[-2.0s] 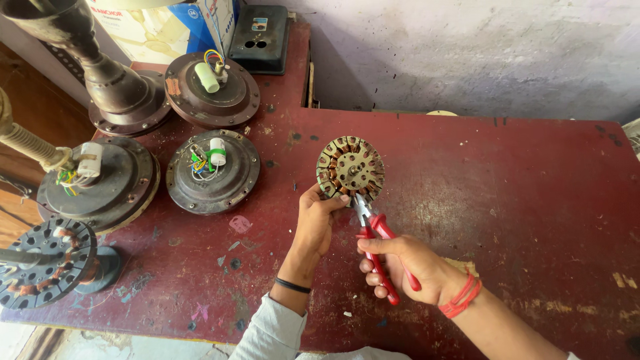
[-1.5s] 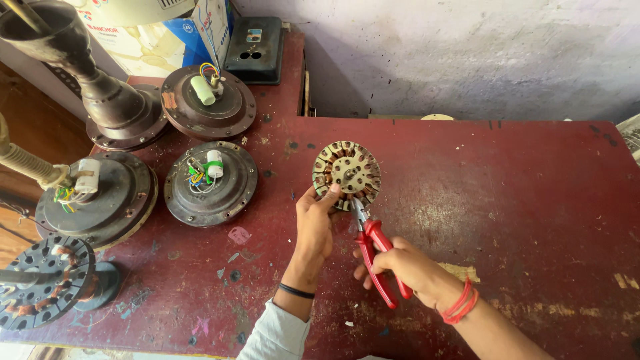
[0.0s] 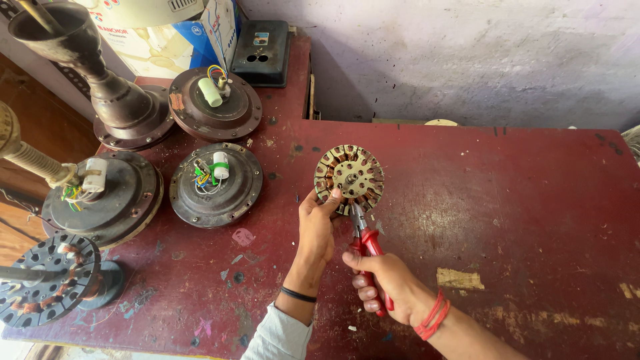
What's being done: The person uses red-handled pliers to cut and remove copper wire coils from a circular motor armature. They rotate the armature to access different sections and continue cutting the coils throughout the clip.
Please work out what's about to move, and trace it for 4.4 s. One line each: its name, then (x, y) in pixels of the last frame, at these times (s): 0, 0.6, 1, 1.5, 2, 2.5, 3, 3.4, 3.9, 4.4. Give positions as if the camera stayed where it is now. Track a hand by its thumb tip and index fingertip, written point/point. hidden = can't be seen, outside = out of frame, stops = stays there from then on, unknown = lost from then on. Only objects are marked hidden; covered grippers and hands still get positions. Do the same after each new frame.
right hand: (347, 255)/(361, 267) (366, 277)/(354, 268) (363, 268)/(354, 269) (347, 266)/(363, 271) (375, 263)/(372, 252) (384, 277)/(370, 267) (381, 270)/(371, 267) (377, 271)/(370, 267) (376, 273)/(366, 268) (377, 271)/(367, 262)

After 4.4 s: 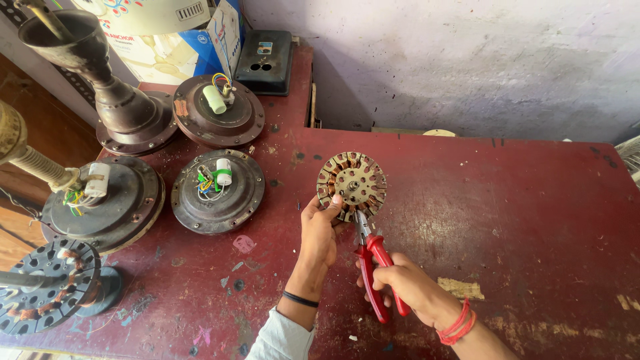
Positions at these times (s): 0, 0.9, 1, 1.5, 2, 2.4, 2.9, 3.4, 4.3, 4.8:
red-handled pliers: (375, 255) (376, 254) (374, 256) (376, 255) (373, 253) (375, 253) (376, 250) (371, 242) (377, 242) (380, 237)
right hand: (377, 279)/(366, 271) (366, 270)/(360, 275) (365, 271)/(359, 276) (373, 273)/(360, 273) (350, 271)/(365, 273) (379, 274)/(381, 274) (380, 269)/(373, 261) (376, 267)/(365, 257) (386, 266)/(372, 260) (390, 259)/(377, 254)

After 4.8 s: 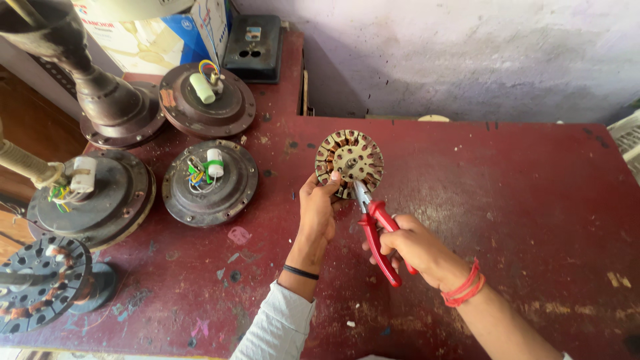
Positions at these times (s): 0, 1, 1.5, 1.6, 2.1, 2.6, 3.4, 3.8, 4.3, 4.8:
circular motor armature with copper coils: (349, 163) (341, 132) (343, 129) (336, 125) (328, 120) (321, 118) stops
red-handled pliers: (377, 223) (431, 190) (449, 174) (447, 146) (358, 163) (359, 170) (354, 171) (345, 172) (347, 176) (346, 179)
left hand: (336, 171)/(339, 168) (330, 137)/(333, 135) (333, 137)/(334, 131) (329, 134)/(330, 126) (320, 131)/(320, 123) (313, 129)/(314, 123) stops
right hand: (388, 244)/(374, 241) (422, 195)/(431, 178) (431, 185)/(442, 166) (426, 163)/(436, 139) (368, 179)/(351, 176) (366, 181)/(358, 186) (350, 180)/(347, 184) (333, 191)/(337, 189) (351, 193)/(340, 190) (352, 194)/(338, 196)

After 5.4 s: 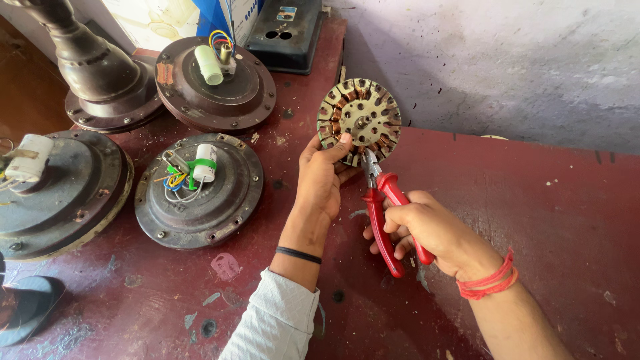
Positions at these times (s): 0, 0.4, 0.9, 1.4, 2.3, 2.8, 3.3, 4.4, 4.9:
right hand: (387, 219)/(375, 223) (360, 216)/(364, 220) (372, 217)/(371, 218) (392, 225)/(375, 222) (389, 224)/(374, 226) (370, 206)/(367, 224) (357, 221)/(356, 221) (380, 223)/(370, 224) (358, 227)/(372, 222)

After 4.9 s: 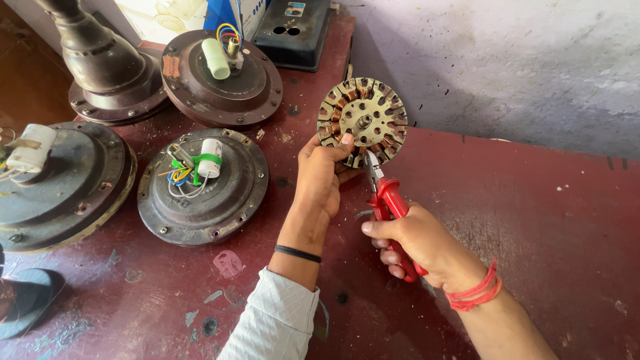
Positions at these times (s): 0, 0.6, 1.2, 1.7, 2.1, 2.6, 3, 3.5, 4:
circular motor armature with copper coils: (362, 120) (362, 125) (370, 122) (373, 121) (374, 121) (373, 120) (373, 121) (365, 102) (365, 106)
left hand: (351, 135)/(350, 129) (349, 142)/(350, 133) (359, 134)/(359, 129) (363, 134)/(363, 129) (362, 134)/(362, 129) (362, 134)/(362, 127) (362, 134)/(362, 127) (353, 122)/(351, 109) (354, 124)/(354, 113)
right hand: (364, 228)/(378, 223) (393, 229)/(388, 232) (397, 227)/(389, 234) (395, 225)/(389, 235) (394, 223)/(389, 234) (395, 222)/(389, 234) (387, 222)/(387, 232) (357, 225)/(366, 224) (388, 223)/(374, 219)

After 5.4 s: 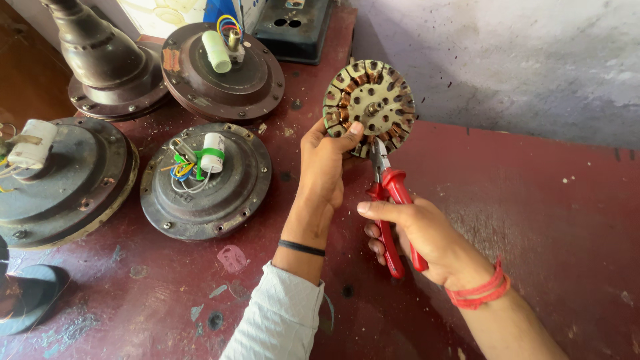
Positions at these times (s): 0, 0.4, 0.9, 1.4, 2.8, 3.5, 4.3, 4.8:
circular motor armature with copper coils: (369, 106) (368, 110) (365, 123) (377, 167) (378, 156) (377, 152) (379, 157) (372, 156)
red-handled pliers: (391, 196) (390, 195) (389, 206) (411, 256) (390, 241) (398, 242) (393, 245) (391, 235)
left hand: (359, 123)/(357, 112) (357, 125)/(355, 117) (347, 133)/(351, 131) (365, 171)/(364, 165) (363, 161)/(365, 160) (366, 157)/(360, 154) (369, 161)/(361, 158) (359, 163)/(362, 161)
right hand: (365, 207)/(371, 210) (368, 205)/(371, 206) (368, 220)/(374, 228) (391, 268)/(397, 275) (370, 268)/(372, 268) (396, 272)/(388, 268) (363, 257)/(369, 265) (385, 274)/(385, 269)

